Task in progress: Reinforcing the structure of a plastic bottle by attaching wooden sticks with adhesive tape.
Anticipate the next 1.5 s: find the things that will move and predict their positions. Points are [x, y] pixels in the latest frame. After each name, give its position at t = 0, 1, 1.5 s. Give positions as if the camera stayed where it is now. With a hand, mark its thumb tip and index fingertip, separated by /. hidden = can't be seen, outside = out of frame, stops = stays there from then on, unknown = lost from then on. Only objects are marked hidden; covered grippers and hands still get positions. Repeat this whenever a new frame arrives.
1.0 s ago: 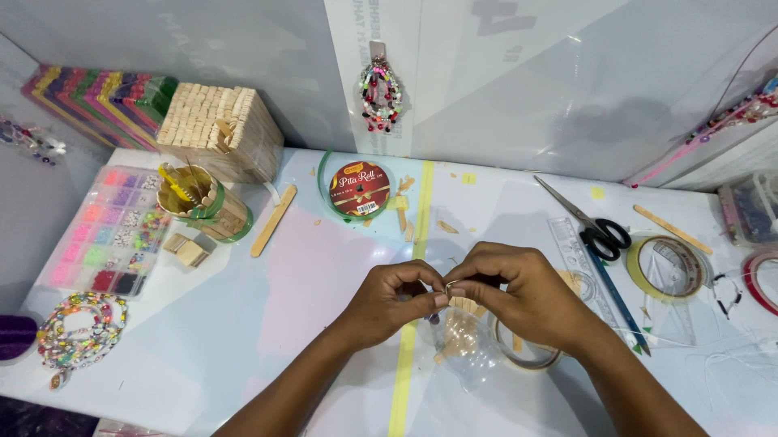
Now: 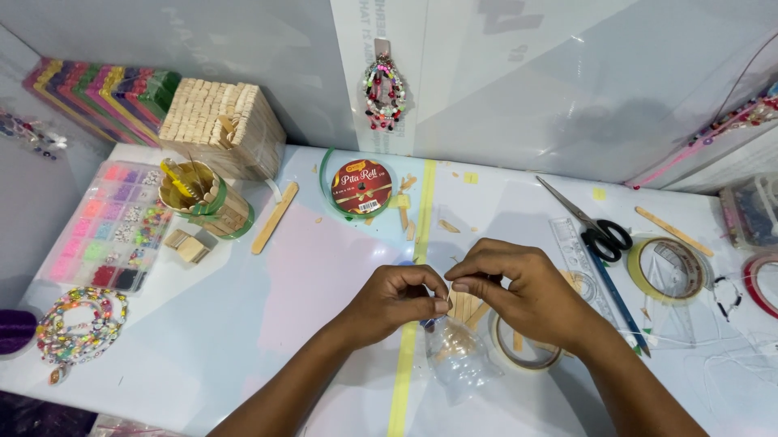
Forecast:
thin white string: [447, 299] [440, 289] [439, 280]
left hand: [448, 309]/[447, 306] [444, 307]/[446, 306] [438, 287]/[442, 289]

